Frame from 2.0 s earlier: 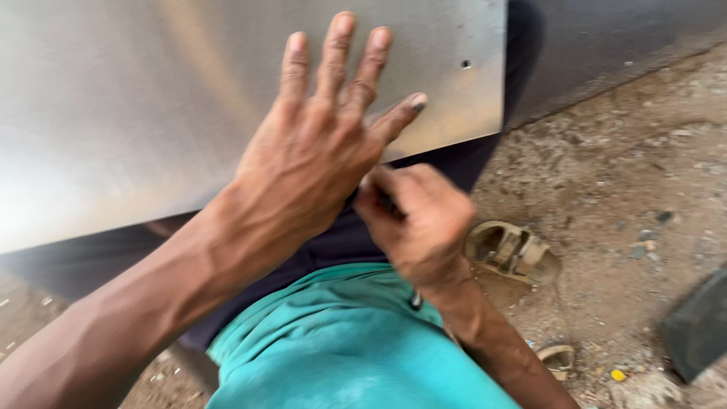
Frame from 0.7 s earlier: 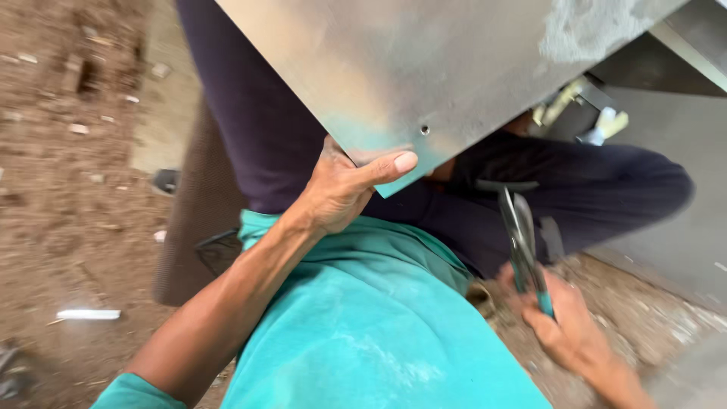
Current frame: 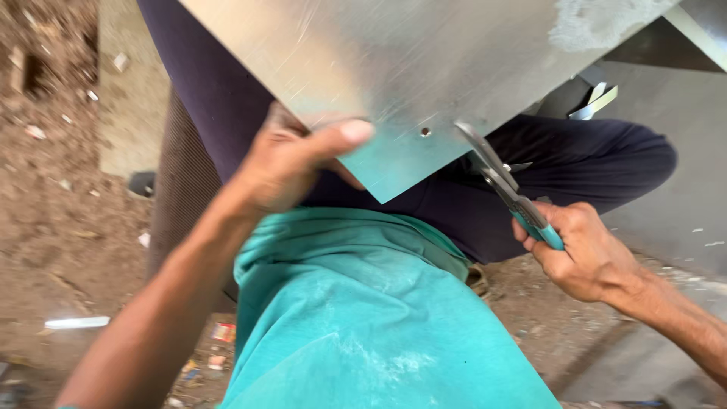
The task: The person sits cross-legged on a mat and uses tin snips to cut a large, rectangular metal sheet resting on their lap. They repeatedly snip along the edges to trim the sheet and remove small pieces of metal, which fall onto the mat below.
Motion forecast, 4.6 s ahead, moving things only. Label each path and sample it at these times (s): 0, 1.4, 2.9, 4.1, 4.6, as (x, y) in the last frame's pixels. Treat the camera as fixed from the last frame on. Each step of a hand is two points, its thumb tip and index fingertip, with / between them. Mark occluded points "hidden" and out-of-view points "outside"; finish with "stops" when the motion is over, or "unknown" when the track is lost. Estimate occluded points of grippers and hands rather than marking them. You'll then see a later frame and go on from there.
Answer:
large metal sheet: (409, 68) outside outside outside outside
teal-handled tin snips: (505, 187) (545, 130) (509, 200) (616, 165) (606, 150)
left hand: (367, 139)/(371, 130) (530, 69)/(518, 68) (494, 139)/(497, 114) (612, 103)/(595, 90) (612, 94)/(599, 81)
right hand: (534, 245)/(524, 237) (452, 198)/(439, 181) (450, 239)/(447, 233) (501, 208)/(496, 176) (495, 195)/(489, 178)

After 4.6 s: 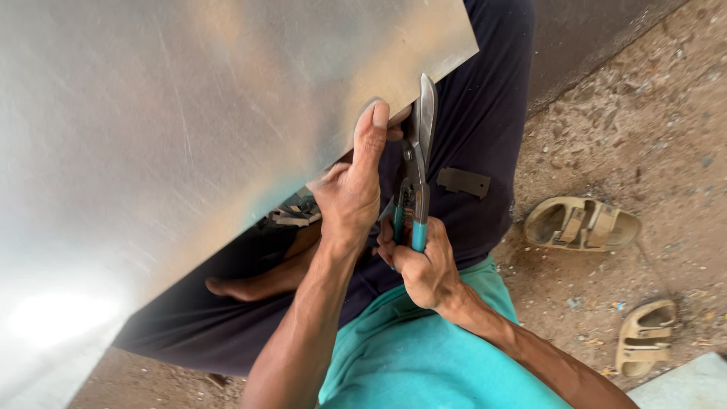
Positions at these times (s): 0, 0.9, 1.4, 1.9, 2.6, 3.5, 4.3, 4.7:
large metal sheet: (193, 119) (136, 276) (155, 271) (142, 273) (97, 232) (86, 198) (80, 191) (73, 194)
teal-handled tin snips: (417, 170) (331, 268) (305, 271) (307, 264) (362, 198) (354, 192) (304, 207) (357, 172)
small metal corner offcut: hidden hidden (209, 304) (229, 308) hidden hidden hidden hidden
left hand: (381, 119)/(380, 101) (203, 327)/(184, 300) (215, 314)/(191, 284) (226, 318)/(225, 295) (236, 218)/(249, 199) (190, 193)/(224, 171) (227, 166)/(241, 147) (189, 181)/(220, 159)
right hand: (400, 253)/(384, 245) (384, 308)/(369, 270) (355, 298)/(355, 278) (357, 281)/(363, 271) (388, 278)/(369, 257) (372, 272)/(358, 248) (294, 305)/(284, 270) (386, 240)/(379, 227)

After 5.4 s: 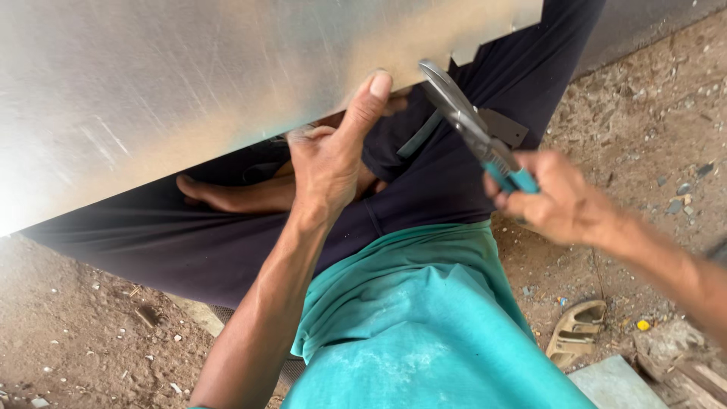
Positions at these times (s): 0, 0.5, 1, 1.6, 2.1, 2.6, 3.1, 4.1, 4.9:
large metal sheet: (210, 74) (202, 47) outside outside outside outside outside (120, 113) (179, 106)
teal-handled tin snips: (477, 131) (426, 144) (476, 225) hidden hidden hidden hidden (457, 232) (408, 141)
left hand: (387, 89)/(387, 78) (412, 83)/(405, 69) (277, 220)/(263, 184) outside outside outside outside (330, 179)/(310, 141) (221, 147)/(271, 131)
right hand: (504, 205)/(500, 201) (403, 237)/(399, 220) (530, 203)/(521, 181) (530, 1)/outside unknown

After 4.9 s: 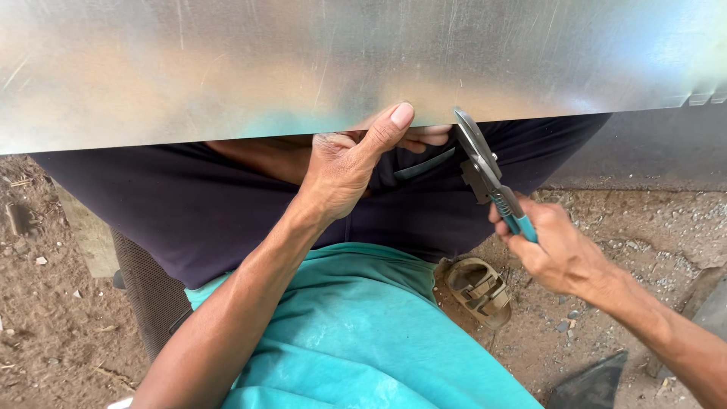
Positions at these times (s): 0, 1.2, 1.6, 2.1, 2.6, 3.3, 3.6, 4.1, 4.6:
large metal sheet: (341, 62) (278, 52) (277, 43) (183, 124) (177, 142) (184, 151) (215, 147) (212, 153) (187, 128)
teal-handled tin snips: (492, 180) (469, 219) (658, 262) (359, 237) (360, 216) (324, 217) (359, 200) (407, 220) (459, 158)
left hand: (403, 118)/(427, 123) (462, 132)/(449, 119) outside (193, 206)/(219, 182) (160, 224)/(191, 207) (126, 228)/(173, 209) (149, 212)/(184, 188) (364, 180)/(369, 153) (359, 126)/(371, 127)
right hand: (513, 241)/(505, 232) (450, 295)/(446, 264) (682, 318)/(652, 273) (408, 305)/(374, 265) (396, 282)/(375, 249) (373, 286)/(351, 257) (407, 251)/(407, 250) (403, 306)/(385, 283) (512, 222)/(519, 212)

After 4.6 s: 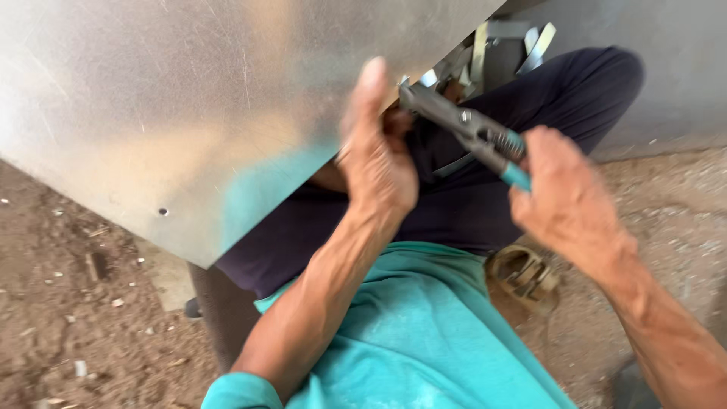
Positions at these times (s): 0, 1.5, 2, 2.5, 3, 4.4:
large metal sheet: (216, 97) (208, 98) (213, 51) (234, 57) (253, 66) (268, 81)
teal-handled tin snips: (471, 131) (467, 305) stops
small dark notched metal gauge: (391, 239) (391, 239) (443, 193) (485, 157) (471, 180) hidden
left hand: (376, 88)/(387, 95) (174, 244)/(195, 263) (258, 197)/(268, 218) (367, 155)/(378, 175) (388, 162)/(382, 141) (394, 188)/(394, 171)
right hand: (524, 192)/(531, 183) (371, 272)/(380, 290) (489, 172)/(501, 158) (487, 174)/(501, 148) (479, 172)/(475, 171) (485, 143)/(484, 151)

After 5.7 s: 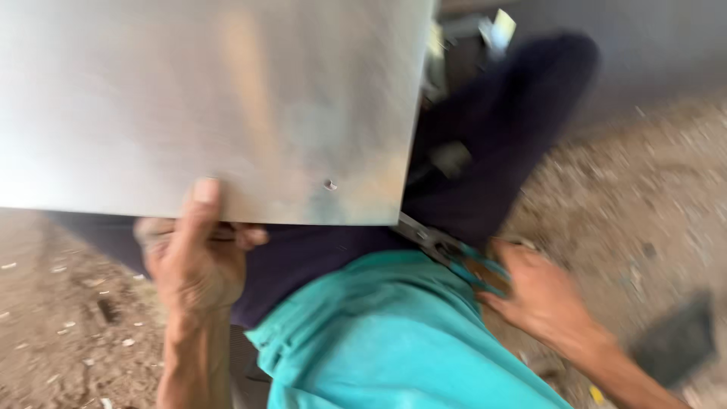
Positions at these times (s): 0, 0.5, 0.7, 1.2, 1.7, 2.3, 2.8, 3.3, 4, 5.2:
large metal sheet: (210, 108) (342, 77) (376, 82) (360, 96) (205, 169) (183, 201) (238, 171) (166, 151) (172, 158) (172, 230)
teal-handled tin snips: (446, 250) (520, 234) (499, 208) (489, 199) (410, 269) (334, 270) (357, 257) (359, 260) (408, 239) (353, 209)
rectangular metal offcut strip: hidden hidden hidden hidden hidden hidden (260, 263) (304, 278) hidden hidden
left hand: (226, 181)/(241, 192) (474, 128)/(475, 128) (493, 138)/(491, 139) (488, 133)/(487, 131) (139, 231)/(154, 225) (207, 294)/(220, 279) (264, 278)/(271, 283) (318, 302)/(317, 305) (268, 264)/(279, 285) (111, 300)/(153, 296)
right hand: (484, 290)/(495, 244) (505, 306)/(484, 273) (500, 286)/(467, 251) (482, 271)/(468, 260) (447, 311)/(425, 291) (391, 317)/(362, 289) (403, 299)/(406, 287) (431, 296)/(421, 283) (455, 268)/(425, 244) (445, 226)/(430, 213)

